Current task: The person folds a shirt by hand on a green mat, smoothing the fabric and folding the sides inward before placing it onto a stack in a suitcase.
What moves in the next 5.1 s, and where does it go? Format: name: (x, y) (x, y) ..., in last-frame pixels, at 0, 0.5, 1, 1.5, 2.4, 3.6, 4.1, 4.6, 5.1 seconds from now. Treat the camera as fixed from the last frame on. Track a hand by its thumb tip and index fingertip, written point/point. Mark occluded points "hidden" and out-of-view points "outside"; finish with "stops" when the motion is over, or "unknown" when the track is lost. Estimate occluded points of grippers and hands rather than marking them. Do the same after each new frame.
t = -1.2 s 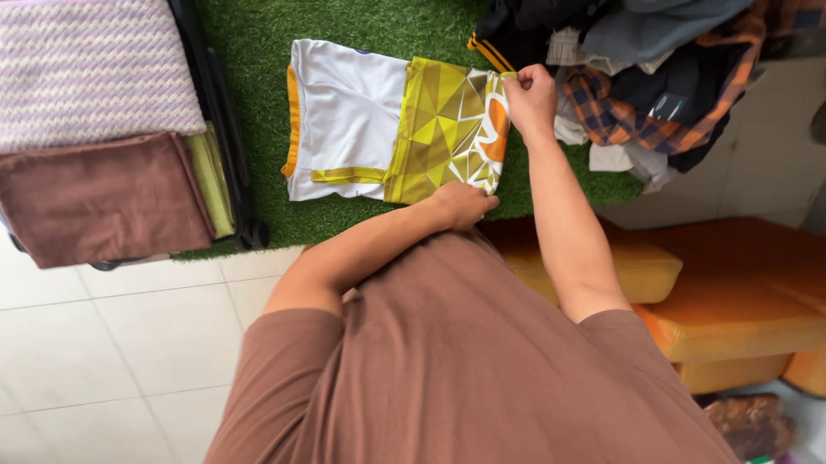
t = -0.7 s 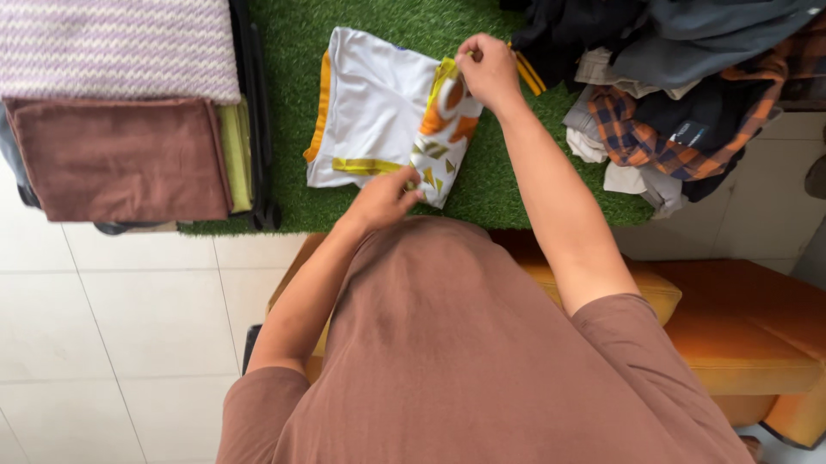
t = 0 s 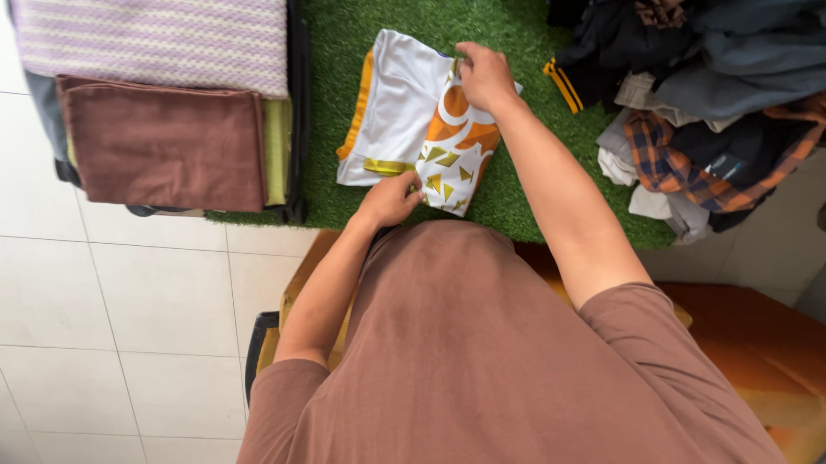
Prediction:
white shirt with orange and yellow-green print: (423, 124) (432, 117) (432, 104) (435, 100) (470, 127) (422, 113) (425, 109) (431, 138) (429, 137)
left hand: (422, 194)/(417, 188) (419, 185)/(415, 179) (476, 201)/(485, 185) (481, 185)/(486, 181) (502, 222)/(503, 213) (380, 177)/(371, 166) (397, 175)/(395, 173) (364, 134)/(359, 132) (362, 126)/(360, 128)
right hand: (464, 65)/(462, 49) (515, 108)/(535, 85) (514, 91)/(511, 89) (515, 78)/(513, 84) (558, 94)/(560, 99) (419, 49)/(425, 36) (462, 61)/(467, 52) (495, 151)/(497, 151) (498, 119)/(503, 123)

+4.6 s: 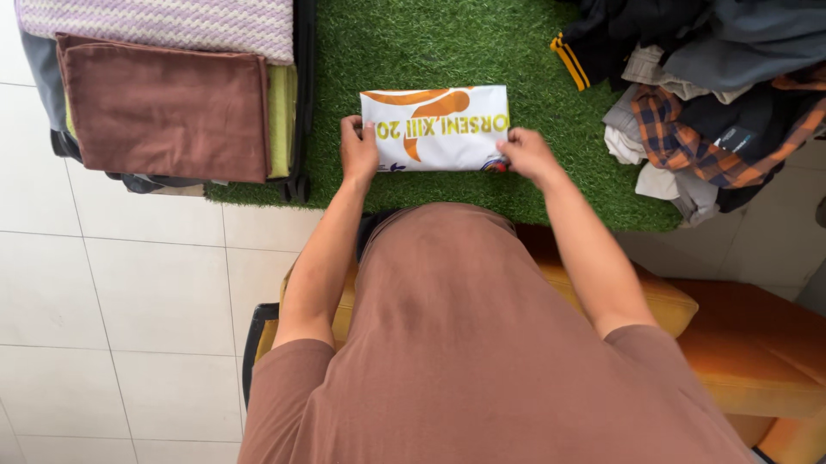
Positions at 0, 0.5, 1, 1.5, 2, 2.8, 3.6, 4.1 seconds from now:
white shirt with orange and yellow-green print: (435, 129) (434, 127) (440, 131) (442, 127) (449, 138) (444, 141) (446, 147) (451, 154)
left hand: (369, 124)/(363, 122) (367, 114)/(364, 118) (378, 109)/(362, 94) (430, 143)/(421, 104) (380, 117)/(355, 108) (385, 120)/(369, 117) (387, 136)/(383, 134) (381, 131)/(379, 123)
right hand: (498, 143)/(500, 143) (502, 110)/(506, 115) (513, 116)/(527, 105) (449, 148)/(452, 109) (530, 135)/(549, 120) (506, 135)/(503, 137) (501, 143)/(492, 138) (497, 167)/(493, 145)

